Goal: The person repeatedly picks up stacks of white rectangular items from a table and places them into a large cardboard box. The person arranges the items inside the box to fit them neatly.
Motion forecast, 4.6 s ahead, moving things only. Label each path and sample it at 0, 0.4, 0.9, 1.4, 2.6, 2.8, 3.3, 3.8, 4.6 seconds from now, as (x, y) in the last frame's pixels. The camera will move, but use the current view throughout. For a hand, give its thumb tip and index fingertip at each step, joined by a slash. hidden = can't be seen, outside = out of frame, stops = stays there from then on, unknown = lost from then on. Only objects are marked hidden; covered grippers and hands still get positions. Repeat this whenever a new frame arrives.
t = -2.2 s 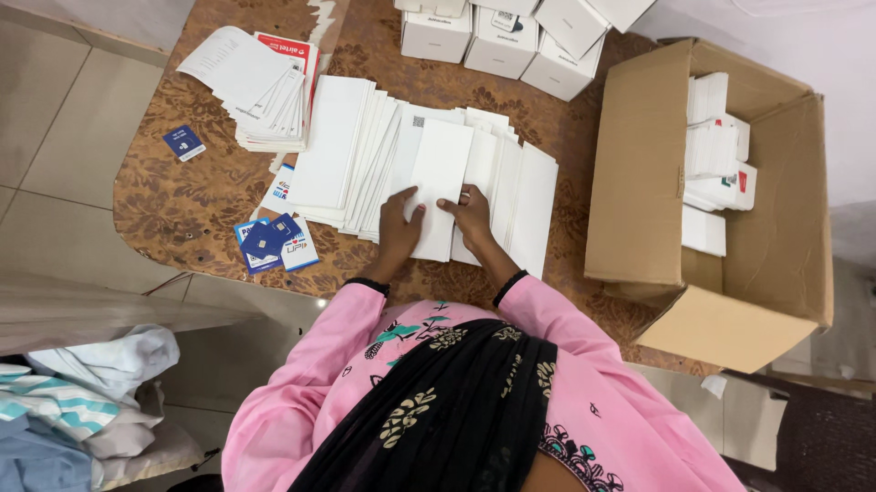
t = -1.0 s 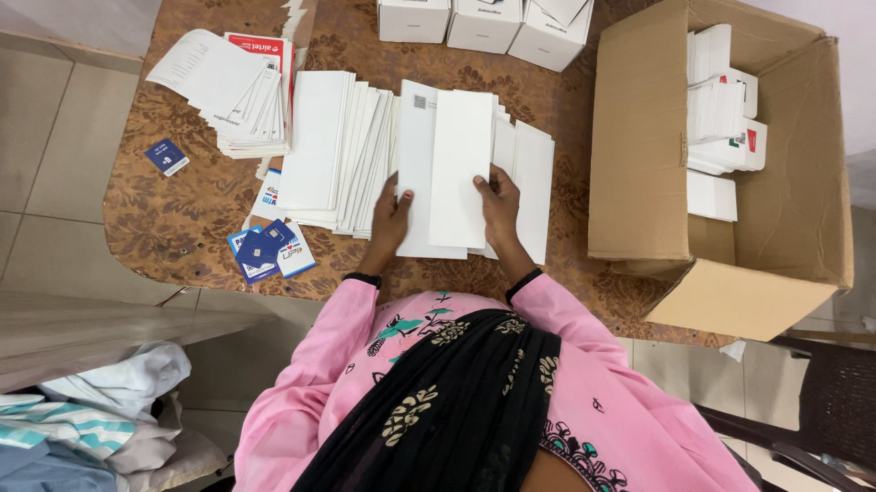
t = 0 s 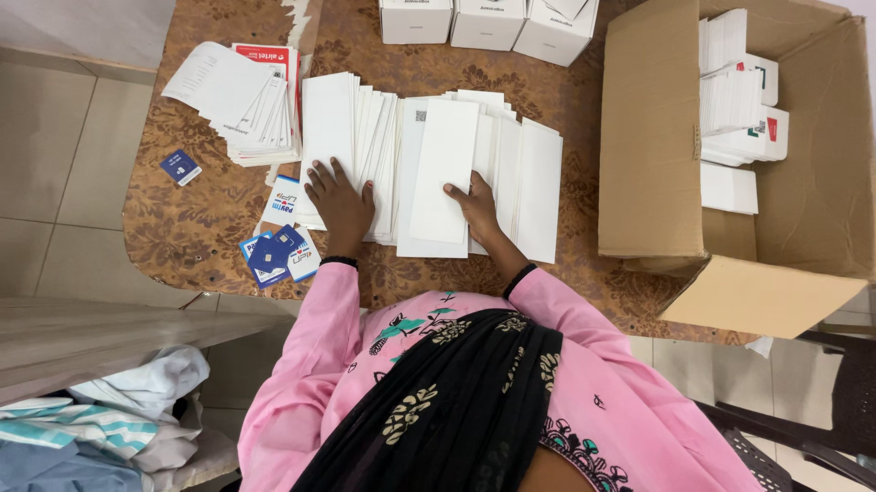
stack of white rectangular cards: (439, 175) (439, 176) (435, 175) (443, 175) (443, 173) (445, 173) (461, 137) (492, 136) (748, 166)
left hand: (367, 182)/(330, 160) (356, 193)/(342, 168) (443, 226)/(445, 195) (360, 187)/(320, 164) (472, 236)/(453, 205) (423, 191)/(394, 161) (424, 169)/(413, 140) (434, 201)/(416, 175) (689, 155)/(689, 120)
right hand: (444, 186)/(452, 173) (444, 186)/(452, 174) (462, 169)/(464, 171) (449, 185)/(452, 174) (445, 184)/(449, 173) (447, 184)/(452, 167) (458, 172)/(472, 139) (503, 159)/(514, 139) (821, 165)/(827, 147)

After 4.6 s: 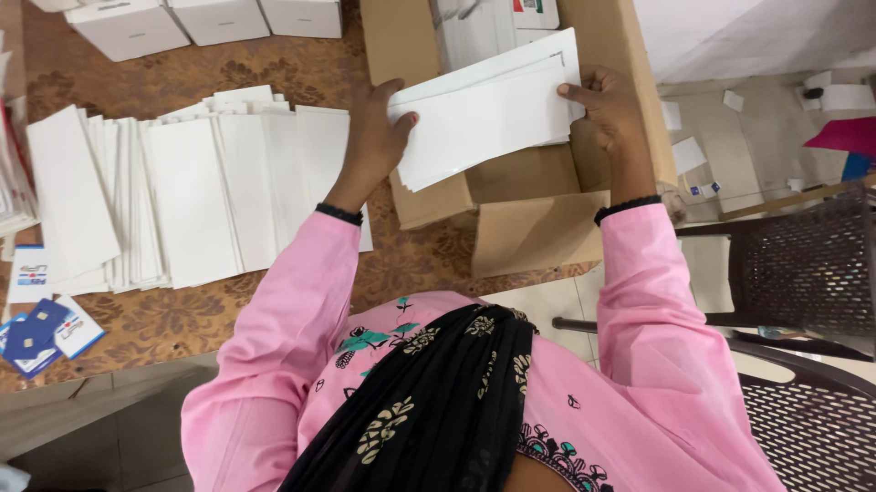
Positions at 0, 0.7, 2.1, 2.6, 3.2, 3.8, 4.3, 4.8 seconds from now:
stack of white rectangular cards: (486, 109) (511, 163) (514, 172) (521, 174) stops
left hand: (412, 115)/(397, 80) (453, 151)/(451, 132) (452, 175)/(454, 177) (489, 134)/(487, 123) (282, 209)/(270, 187) (239, 205)/(252, 191) (257, 196)/(269, 182) (256, 195)/(265, 179)
right hand: (558, 90)/(567, 69) (558, 161)/(556, 124) (553, 165)/(544, 151) (497, 131)/(497, 112) (310, 219)/(315, 189) (314, 200)/(348, 172) (304, 207)/(329, 178) (291, 214)/(308, 178)

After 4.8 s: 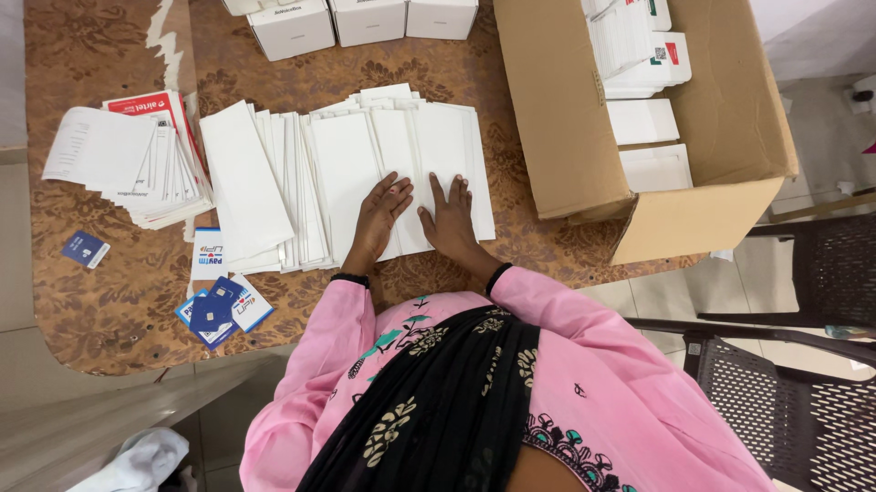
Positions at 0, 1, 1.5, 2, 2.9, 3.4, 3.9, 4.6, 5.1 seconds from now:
left hand: (394, 189)/(395, 174) (387, 192)/(383, 175) (385, 192)/(381, 177) (386, 194)/(377, 176) (383, 193)/(374, 176) (381, 192)/(376, 175) (381, 193)/(377, 177) (377, 184)/(377, 175) (386, 191)/(377, 177)
right hand: (421, 208)/(437, 173) (431, 202)/(452, 170) (414, 209)/(430, 172) (421, 200)/(438, 173) (428, 200)/(452, 173) (435, 191)/(461, 160) (421, 201)/(449, 173) (387, 215)/(393, 183) (422, 193)/(445, 167)

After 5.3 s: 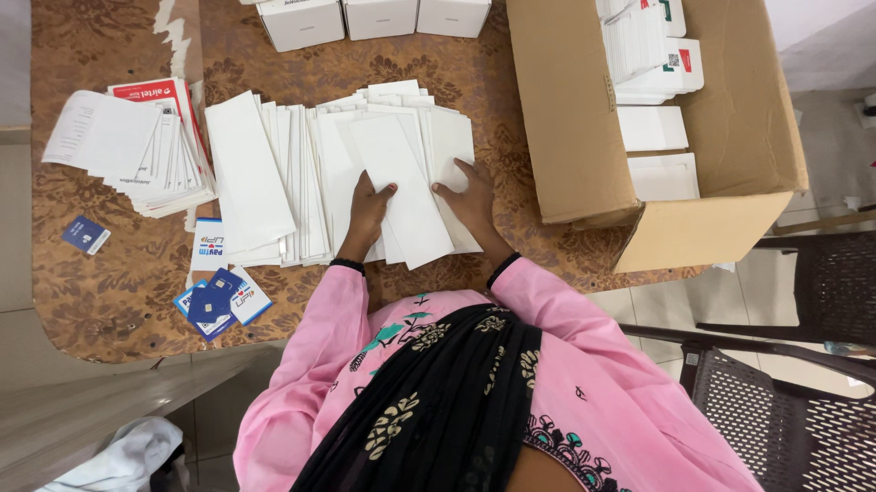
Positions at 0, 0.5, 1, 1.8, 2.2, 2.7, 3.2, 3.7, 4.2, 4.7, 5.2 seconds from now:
stack of white rectangular cards: (398, 191) (408, 184) (403, 181) (403, 178) (408, 179) (407, 184) (437, 99) (420, 124) (410, 79) (661, 100) (662, 127)
left hand: (396, 186)/(387, 169) (387, 176)/(383, 166) (394, 182)/(386, 165) (390, 178)/(387, 163) (384, 169)/(390, 165) (398, 178)/(389, 167) (399, 133)/(394, 104) (392, 161)/(388, 146) (442, 153)/(438, 130) (597, 108)/(558, 56) (608, 137)/(612, 82)
right hand: (437, 187)/(458, 162) (405, 191)/(417, 167) (437, 186)/(461, 162) (444, 171)/(449, 155) (390, 185)/(390, 176) (420, 185)/(443, 155) (427, 139)/(438, 115) (422, 161)/(428, 149) (479, 170)/(482, 158) (750, 127)/(748, 111) (722, 138)/(733, 100)

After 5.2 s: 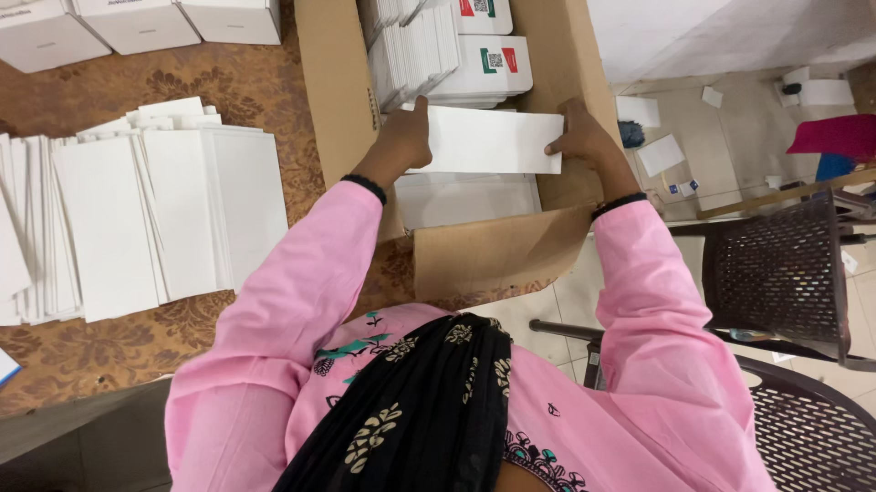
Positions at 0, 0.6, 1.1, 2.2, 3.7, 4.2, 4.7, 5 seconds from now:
stack of white rectangular cards: (486, 141) (469, 191) (470, 203) stops
stack of white rectangular cards: hidden hidden hidden hidden (202, 202) (198, 206) (184, 209) (188, 211)
left hand: (418, 156)/(416, 97) (399, 198)/(397, 195) (398, 208)/(397, 206) (274, 187)/(271, 172) (195, 211)/(194, 193) (189, 219)/(189, 199) stops
right hand: (548, 150)/(555, 110) (525, 191)/(511, 164) (524, 199)/(515, 170) (314, 197)/(317, 192) (227, 216)/(252, 184) (237, 221)/(270, 191) (245, 224)/(265, 191) (214, 220)/(225, 187)

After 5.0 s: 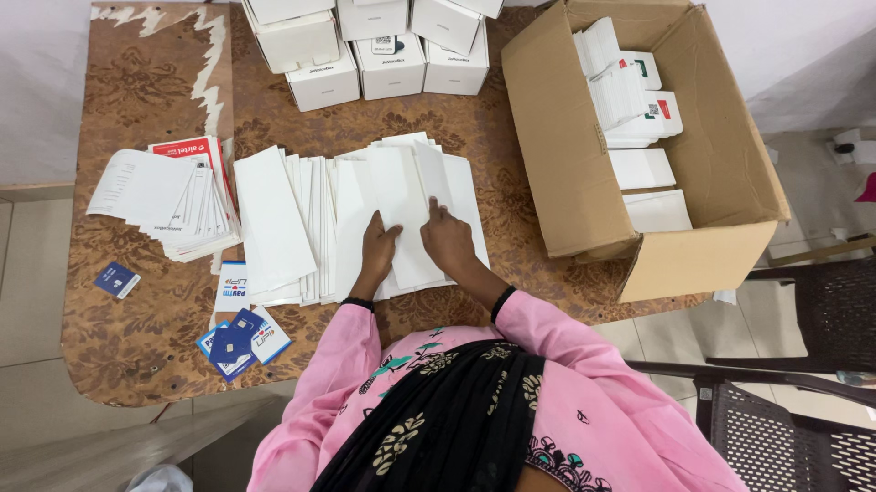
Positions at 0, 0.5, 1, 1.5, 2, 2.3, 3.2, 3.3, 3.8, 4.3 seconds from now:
left hand: (400, 226)/(397, 211) (395, 219)/(394, 212) (395, 217)/(394, 208) (395, 216)/(396, 209) (397, 212)/(396, 217) (398, 215)/(394, 207) (393, 210)/(395, 225) (397, 214)/(397, 218) stops
right hand: (429, 226)/(436, 200) (422, 224)/(427, 207) (439, 228)/(460, 205) (431, 225)/(446, 206) (398, 247)/(399, 216) (434, 228)/(448, 203) (408, 227)/(412, 224) (394, 242)/(398, 235) (440, 221)/(456, 203) (434, 211)/(443, 216)

